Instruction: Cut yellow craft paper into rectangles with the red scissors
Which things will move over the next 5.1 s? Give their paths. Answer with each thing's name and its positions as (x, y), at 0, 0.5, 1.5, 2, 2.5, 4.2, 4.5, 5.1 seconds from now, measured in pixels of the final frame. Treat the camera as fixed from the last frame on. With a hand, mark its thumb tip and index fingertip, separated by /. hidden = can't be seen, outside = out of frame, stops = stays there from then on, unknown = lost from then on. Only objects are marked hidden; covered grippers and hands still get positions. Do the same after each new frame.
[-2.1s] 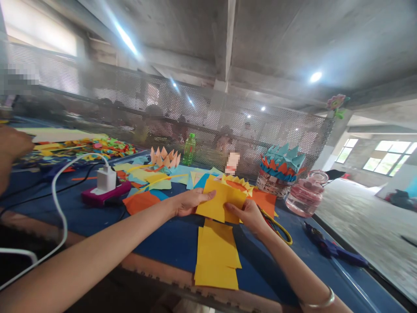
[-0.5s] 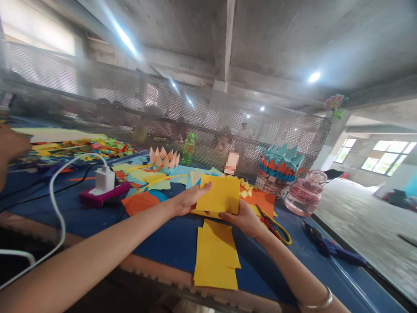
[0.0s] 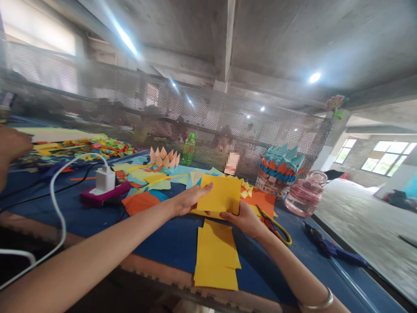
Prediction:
red-handled scissors: (267, 223) (267, 223) (267, 223) (267, 223) hidden (236, 206) stops
yellow paper sheet: (219, 196) (219, 195) (219, 195) (219, 196) (217, 193) (209, 173) (211, 177) (213, 178)
left hand: (216, 185)/(220, 196) (217, 186)/(221, 197) (216, 185)/(222, 196) (215, 187)/(210, 198) unknown
right hand: (221, 214)/(219, 202) (223, 211)/(217, 206) (223, 211)/(221, 213) (223, 210)/(224, 215) (227, 205)/(229, 209) (229, 206)/(228, 209) (226, 208)/(227, 211) (226, 207)/(227, 211)

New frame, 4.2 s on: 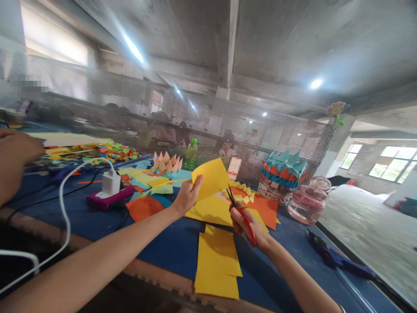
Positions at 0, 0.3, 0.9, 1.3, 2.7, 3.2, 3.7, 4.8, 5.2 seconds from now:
yellow paper sheet: (211, 178) (213, 182) (215, 183) (215, 184) (218, 188) (218, 188) (219, 191) hidden (220, 197)
left hand: (203, 177)/(202, 191) (206, 180)/(206, 194) (207, 183)/(207, 195) (208, 183)/(207, 196) (212, 186)/(212, 198) stops
right hand: (231, 211)/(230, 214) (228, 213)/(229, 216) (227, 213)/(228, 216) (227, 212)/(229, 217) (229, 212)/(233, 225) (227, 211)/(233, 220) (228, 210)/(234, 225) (229, 208)/(233, 224) unknown

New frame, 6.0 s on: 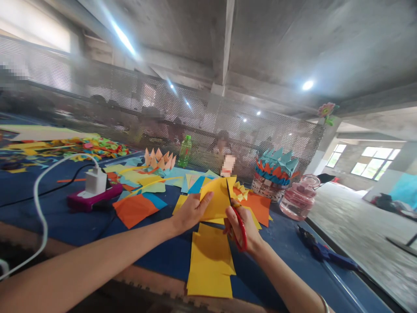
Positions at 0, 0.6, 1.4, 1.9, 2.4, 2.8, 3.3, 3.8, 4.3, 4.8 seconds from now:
red-handled scissors: (234, 209) (236, 208) (237, 207) (257, 225) (256, 232) stops
yellow paper sheet: (215, 197) (217, 200) (214, 197) (212, 194) (213, 199) (214, 209) (224, 202) (225, 202) (221, 208) (222, 250)
small yellow paper rectangle: hidden hidden hidden (228, 244) (228, 240) (216, 211) (225, 203) (227, 204) (222, 210) (225, 250)
right hand: (225, 207)/(226, 219) (228, 205)/(226, 218) (231, 202)/(229, 211) (256, 224)/(257, 221) (228, 222)/(228, 225) (231, 199)/(228, 205) (234, 200)/(233, 203) (235, 200)/(236, 205) (229, 203)/(230, 209) (222, 240)/(221, 226)

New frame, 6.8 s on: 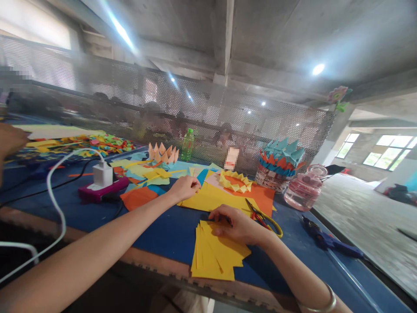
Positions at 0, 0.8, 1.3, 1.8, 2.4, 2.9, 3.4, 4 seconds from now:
yellow paper square: (220, 243) (221, 245) (221, 245) (222, 217) (221, 214) stops
long yellow paper strip: (216, 200) (216, 200) (216, 200) (216, 200) (206, 202) (205, 202) (205, 196) (206, 196)
left hand: (198, 186)/(200, 190) (200, 187)/(201, 191) (198, 186)/(199, 190) (191, 190)/(188, 192) (191, 179)/(187, 184) (194, 200)/(188, 196) (194, 185)/(192, 189) (192, 189)/(196, 184)
right hand: (215, 233)/(211, 224) (216, 231)/(213, 226) (220, 222)/(216, 224) (229, 197)/(229, 199) (231, 197)/(228, 195) stops

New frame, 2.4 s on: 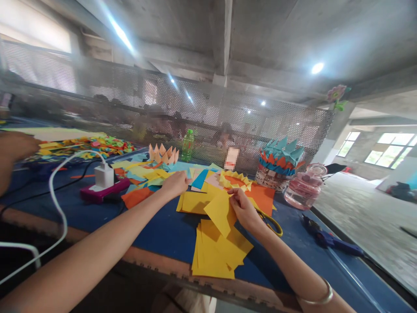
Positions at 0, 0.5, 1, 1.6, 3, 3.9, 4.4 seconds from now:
yellow paper square: (221, 214) (220, 214) (220, 214) (219, 216) (217, 207) (202, 193) (202, 193)
long yellow paper strip: (206, 202) (205, 202) (205, 196) (206, 196) (207, 190) (213, 197) (213, 198)
left hand: (191, 180)/(187, 184) (194, 200)/(188, 196) (194, 185)/(193, 189) (193, 189)/(197, 184) (205, 182)/(205, 182) (202, 179)/(206, 181) (204, 178)/(208, 180)
right hand: (231, 197)/(228, 195) (230, 198)/(227, 195) (230, 198)/(227, 195) (230, 199)/(227, 196) (226, 194)/(225, 198) (207, 180)/(206, 181) (207, 180)/(207, 181)

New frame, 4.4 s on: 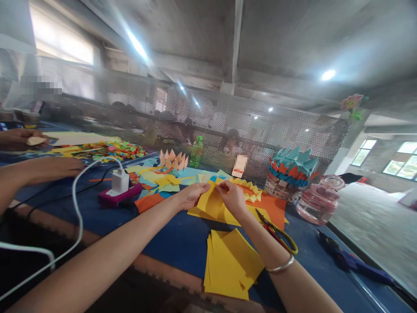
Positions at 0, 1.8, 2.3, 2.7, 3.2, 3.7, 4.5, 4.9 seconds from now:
red-handled scissors: (270, 229) hidden hidden hidden (271, 229) (276, 201) (231, 207) (233, 208)
yellow paper square: (212, 201) (212, 198) (213, 201) (213, 202) (219, 202) (214, 180) (207, 167) (207, 169)
long yellow paper strip: (224, 208) (226, 206) (227, 210) (230, 210) (234, 208) (230, 182) (222, 161) (219, 166)
left hand: (215, 186)/(218, 188) (213, 184)/(216, 186) (222, 200)/(223, 195) (220, 201)/(221, 199) (215, 198)/(215, 200) (208, 179)/(210, 180) (201, 169)/(204, 174) (205, 171)/(208, 177)
right hand: (218, 188)/(218, 189) (223, 189)/(222, 191) (222, 191)/(221, 193) (229, 186)/(227, 187) (277, 235)/(271, 228) (268, 208)/(273, 196) (221, 206)/(226, 204) (223, 207)/(228, 214)

